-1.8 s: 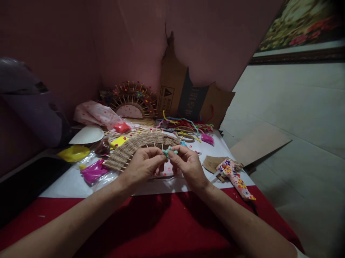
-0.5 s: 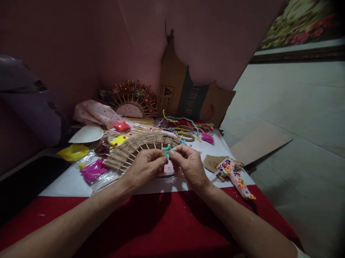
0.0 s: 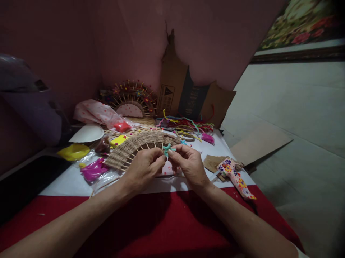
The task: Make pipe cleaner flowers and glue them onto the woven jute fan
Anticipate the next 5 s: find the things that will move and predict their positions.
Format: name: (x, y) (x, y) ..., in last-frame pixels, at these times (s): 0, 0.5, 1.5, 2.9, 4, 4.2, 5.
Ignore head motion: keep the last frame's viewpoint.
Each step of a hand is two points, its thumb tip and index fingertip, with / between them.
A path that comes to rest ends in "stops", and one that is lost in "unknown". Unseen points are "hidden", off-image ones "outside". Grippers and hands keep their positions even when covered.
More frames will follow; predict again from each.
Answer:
left hand: (166, 157)/(162, 167) (161, 162)/(160, 169) (170, 155)/(162, 166) (163, 157)/(165, 156) (167, 155)/(165, 156) (167, 154)/(164, 156) (165, 148)/(161, 154)
right hand: (169, 151)/(171, 155) (168, 153)/(169, 157) (168, 153)/(170, 157) (165, 157)/(168, 160) (166, 157)/(167, 161) (164, 157)/(167, 159) (166, 155)/(171, 160)

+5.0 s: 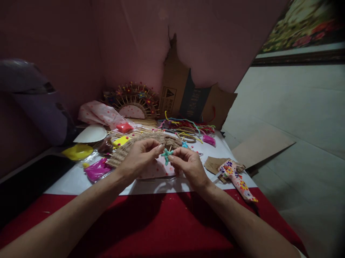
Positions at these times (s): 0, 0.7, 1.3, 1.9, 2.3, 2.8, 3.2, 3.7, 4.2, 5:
teal pipe cleaner flower: (167, 155) (166, 159) (168, 156) (168, 160) (171, 152) (170, 151) (171, 151) stops
left hand: (167, 149)/(163, 154) (168, 156)/(165, 159) (168, 154)/(164, 155) (170, 159)/(165, 159) (169, 148)/(163, 152) (169, 159)/(171, 162) stops
right hand: (168, 156)/(173, 161) (167, 160)/(171, 164) (176, 145)/(170, 153) (169, 152)/(171, 157) (173, 149)/(176, 153) (174, 149)/(176, 152) (171, 150)/(174, 155) (173, 151)/(172, 157) (173, 151)/(175, 154) (172, 154)/(177, 154)

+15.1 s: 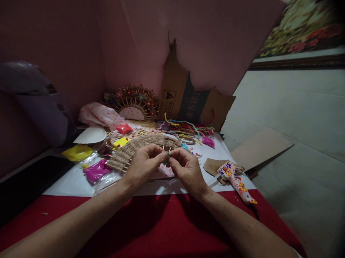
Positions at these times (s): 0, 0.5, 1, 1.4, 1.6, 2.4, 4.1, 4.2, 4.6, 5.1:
teal pipe cleaner flower: (168, 156) (168, 154) (168, 154) (168, 154) (168, 154) (167, 154) (177, 142) (179, 142) (174, 144) (169, 149)
right hand: (168, 157)/(168, 160) (169, 156)/(169, 158) (169, 156)/(169, 159) (169, 156)/(169, 159) (168, 156)/(169, 159) (169, 156)/(169, 158) (179, 146)/(182, 145) (179, 145)/(181, 145) (176, 146)/(179, 147) (173, 153)/(169, 149)

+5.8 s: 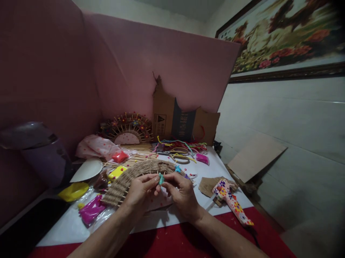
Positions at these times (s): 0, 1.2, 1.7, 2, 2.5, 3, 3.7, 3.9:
teal pipe cleaner flower: (161, 179) (163, 179) (163, 182) (165, 184) (163, 182) (164, 186) stops
left hand: (162, 178)/(162, 178) (166, 180)/(164, 180) (167, 185)/(161, 183) (168, 186)/(163, 184) (165, 184)/(162, 182) (166, 188)/(162, 185) stops
right hand: (164, 183)/(161, 181) (169, 176)/(165, 179) (164, 182)/(166, 184) (166, 183)/(168, 185) (166, 181)/(165, 181) (167, 185)/(168, 184) stops

